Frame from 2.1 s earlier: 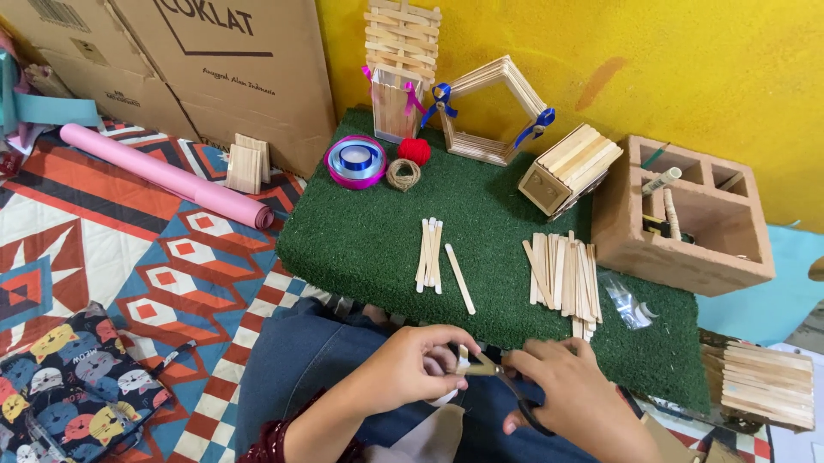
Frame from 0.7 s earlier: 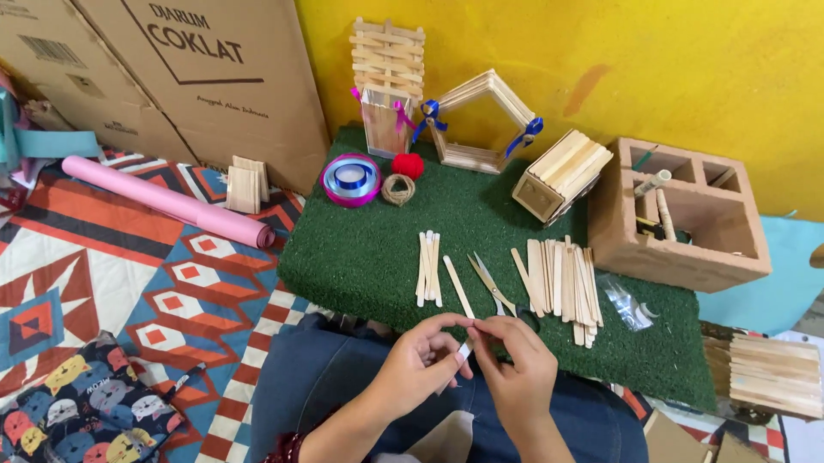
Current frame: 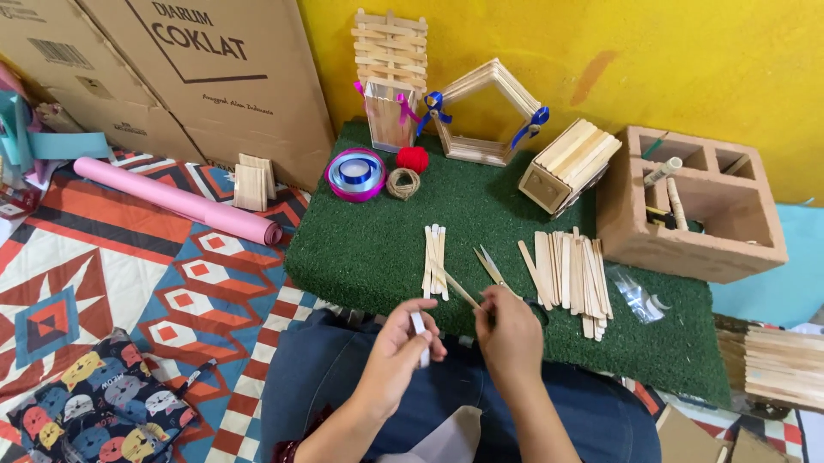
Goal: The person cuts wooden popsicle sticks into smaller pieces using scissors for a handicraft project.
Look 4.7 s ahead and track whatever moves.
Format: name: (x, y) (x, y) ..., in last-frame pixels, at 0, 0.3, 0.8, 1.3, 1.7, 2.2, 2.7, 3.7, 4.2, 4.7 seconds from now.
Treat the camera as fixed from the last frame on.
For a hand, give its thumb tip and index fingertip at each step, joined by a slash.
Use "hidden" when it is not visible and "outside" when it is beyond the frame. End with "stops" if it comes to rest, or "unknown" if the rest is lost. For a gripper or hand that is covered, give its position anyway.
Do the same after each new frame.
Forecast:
white tape roll: (420, 338) (440, 322) (428, 324) (429, 323) (427, 326) (426, 323) (436, 328) (425, 320) (447, 327) (436, 323)
wooden popsicle stick: (457, 287) (440, 323) (430, 328) (435, 345) (441, 365) (424, 324) (464, 267) (468, 258) (463, 262) (463, 262)
left hand: (427, 340)/(435, 304) (460, 342)/(469, 338) (454, 340)/(460, 322) (462, 348)/(469, 335) (467, 355)/(472, 341) (453, 339)/(459, 320) (445, 356)/(432, 294) (434, 348)/(418, 287) (451, 360)/(440, 294) (453, 361)/(449, 302)
right hand: (483, 314)/(487, 294) (478, 351)/(486, 326) (479, 349)/(477, 347) (477, 349)/(477, 345) (477, 347)/(478, 348) (467, 348)/(463, 334) (466, 301)/(472, 288) (483, 289)/(486, 279) (464, 336)/(462, 314) (459, 355)/(462, 342)

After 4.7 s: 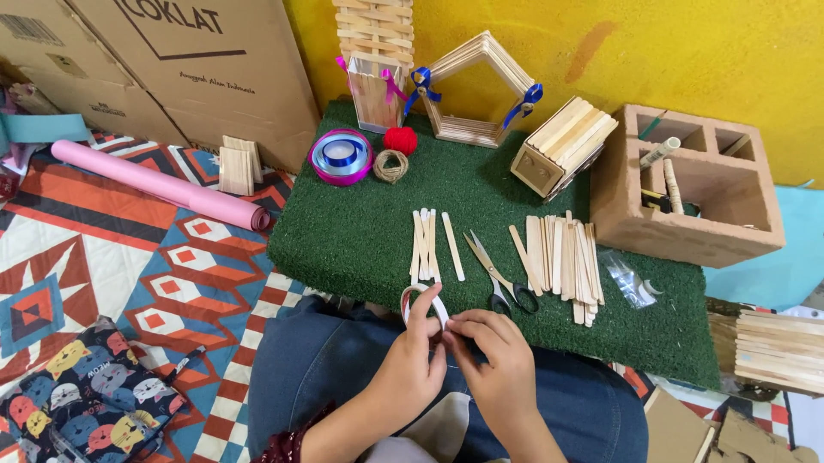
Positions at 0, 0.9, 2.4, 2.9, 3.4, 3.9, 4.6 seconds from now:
black-handled scissors: (496, 274) (496, 274) (499, 357) (496, 358) (495, 278) (481, 268) (481, 268)
white tape roll: (424, 310) (442, 335) (442, 360) (441, 365) (442, 338) (446, 338) (457, 348)
left hand: (441, 347)/(436, 288) (442, 331)/(449, 313) (451, 360)/(464, 338) (452, 366)/(463, 340) (436, 335)/(445, 310) (444, 332)/(450, 300) (465, 350)/(465, 296)
right hand: (447, 342)/(450, 329) (504, 308)/(510, 282) (511, 407)/(505, 363) (507, 423)/(503, 362) (495, 310)/(518, 297) (463, 312)/(461, 304) (467, 306)/(469, 299)

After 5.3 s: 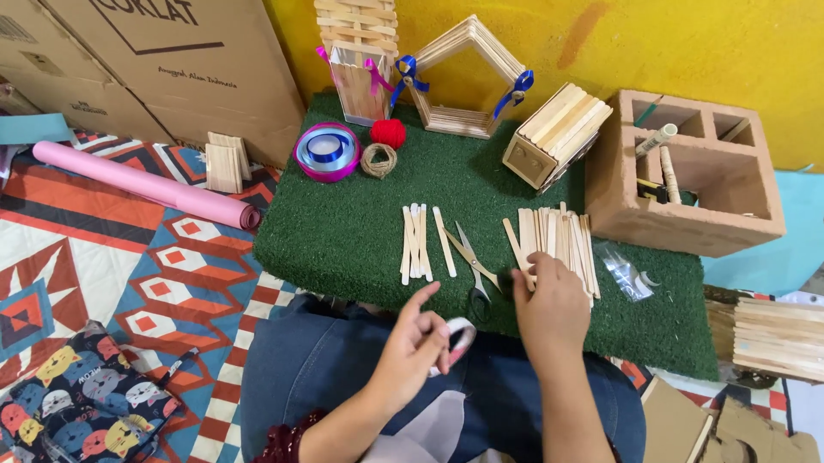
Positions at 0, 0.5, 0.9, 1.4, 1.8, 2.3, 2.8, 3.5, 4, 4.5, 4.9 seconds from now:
black-handled scissors: (475, 265) (475, 265) (475, 265) (475, 265) (475, 265) (475, 265) (475, 265) (475, 265) (475, 265) (501, 277) (488, 349)
white tape roll: (452, 345) (409, 308) (420, 316) (436, 334) (432, 331) (414, 319) (422, 314) (422, 312) (429, 336) (428, 334) (432, 345)
wooden popsicle stick: (518, 253) (477, 266) (440, 343) (446, 368) (447, 366) (436, 335) (493, 246) stops
left hand: (443, 333)/(438, 286) (432, 317)/(415, 273) (443, 338)/(443, 306) (456, 363)/(465, 339) (457, 365)/(467, 336) (440, 332)/(436, 300) (431, 331)/(426, 291) (442, 345)/(437, 293) (431, 324)/(440, 305) (429, 328)/(438, 303) (434, 342)/(446, 314)
right hand: (520, 273)/(531, 261) (496, 303)/(510, 280) (476, 327)/(476, 316) (473, 338)/(474, 330) (467, 336)/(479, 330) (447, 350)/(447, 328) (506, 270)/(508, 261) (446, 338)/(450, 326) (494, 309)/(502, 282) (516, 316)/(506, 281) (492, 406)/(497, 357)

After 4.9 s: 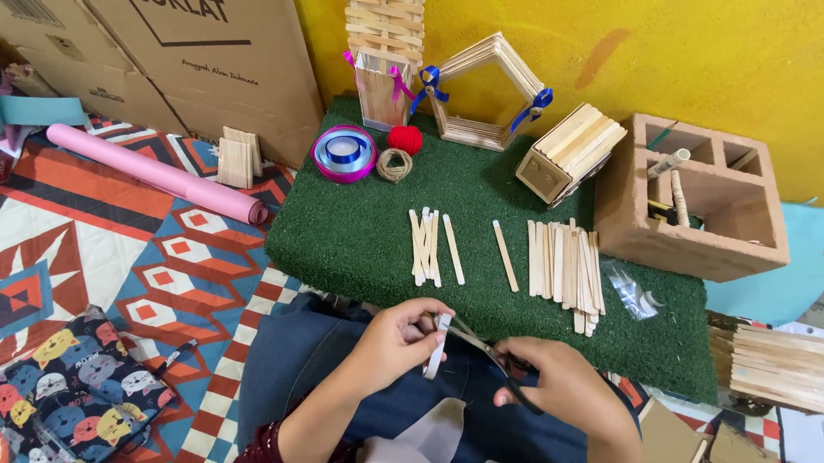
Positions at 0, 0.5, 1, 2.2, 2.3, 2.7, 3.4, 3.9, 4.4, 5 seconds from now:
black-handled scissors: (492, 352) (498, 364) (500, 368) (481, 282) stops
white tape roll: (436, 346) (443, 365) (444, 372) (440, 352) (439, 351) (445, 359) (442, 343) (459, 333) (451, 324) (446, 315)
wooden popsicle stick: (505, 256) (505, 256) (505, 256) (505, 256) (505, 256) (505, 256) (505, 256) (438, 313) (432, 315) (436, 331)
left hand: (438, 344)/(451, 316) (448, 368)/(461, 347) (450, 376)/(465, 353) (443, 352)/(455, 306) (443, 351)/(454, 305) (450, 355)/(455, 304) (436, 338)/(449, 299) (455, 330)/(470, 328) (449, 327)/(463, 319) (456, 337)/(467, 327)
right hand: (492, 409)/(498, 361) (505, 418)/(505, 371) (506, 426)/(507, 379) (479, 318)/(504, 296) (485, 323)/(492, 301) (461, 313)/(462, 301) (515, 286)/(524, 264) (477, 340)/(479, 322) (477, 340)/(478, 337) (472, 339)/(474, 336)

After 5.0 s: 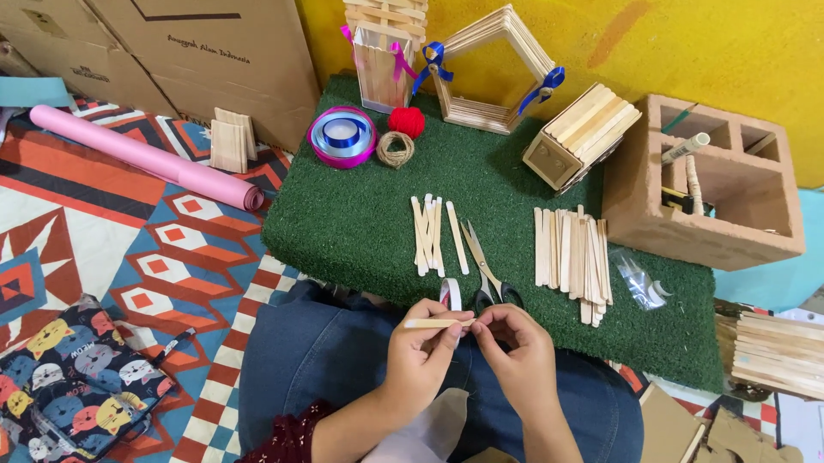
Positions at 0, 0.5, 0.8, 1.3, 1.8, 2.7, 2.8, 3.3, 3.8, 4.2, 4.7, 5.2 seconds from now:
black-handled scissors: (484, 269) (484, 269) (484, 269) (484, 269) (484, 269) (508, 313) (508, 334) (501, 359) (504, 366) (501, 368) (501, 368) (496, 283)
white tape roll: (451, 306) (452, 316) (451, 315) (459, 307) (456, 308) (437, 337) (439, 339) (447, 358) (448, 363) (447, 369) (441, 378) (439, 343)
wooden popsicle stick: (440, 323) (430, 307) (493, 245) (503, 236) stops
left hand: (461, 330)/(472, 319) (447, 318)/(461, 311) (449, 323)/(440, 274) (459, 339)/(453, 281) (461, 342)/(468, 313) (445, 330)/(450, 304) (447, 333)/(452, 305) (458, 358)/(468, 337) (461, 364)/(471, 343) (464, 373)/(474, 349) (458, 382)/(478, 354) (442, 338)/(455, 302)
right hand: (476, 330)/(478, 327) (489, 320)/(490, 301) (509, 289)/(516, 274) (476, 309)/(473, 287) (471, 322)/(475, 309) (496, 377)/(501, 309) (493, 393)/(507, 346) (497, 411)/(506, 366) (502, 417)/(506, 371) (504, 426)/(513, 384) (504, 448)/(515, 380) (495, 312)/(518, 297)

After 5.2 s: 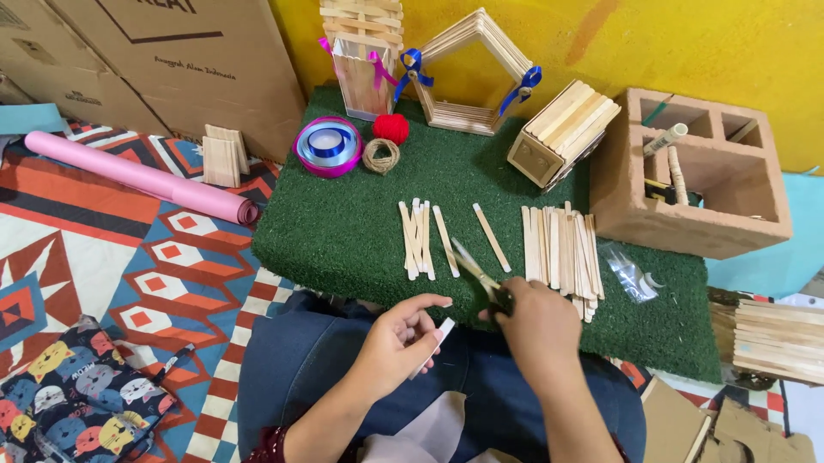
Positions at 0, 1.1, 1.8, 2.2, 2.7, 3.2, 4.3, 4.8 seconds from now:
white tape roll: (433, 346) (451, 353) (428, 332) (429, 324) (430, 328) (445, 348) (445, 356) (439, 349)
wooden popsicle stick: hidden hidden hidden (554, 252) (448, 356) (454, 383) (452, 392) (451, 383)
left hand: (435, 341)/(447, 304) (452, 341)/(421, 270) (439, 333)/(442, 284) (451, 334)/(449, 291) (453, 354)/(470, 321) (463, 378)/(475, 368) (463, 385)/(481, 373) (460, 376)/(469, 366)
right hand: (488, 313)/(510, 297) (492, 304)/(492, 293) (560, 276)/(575, 259) (549, 294)/(557, 291) (485, 344)/(486, 337) (485, 348)/(484, 344) (491, 357)/(484, 353) (483, 351)/(481, 341)

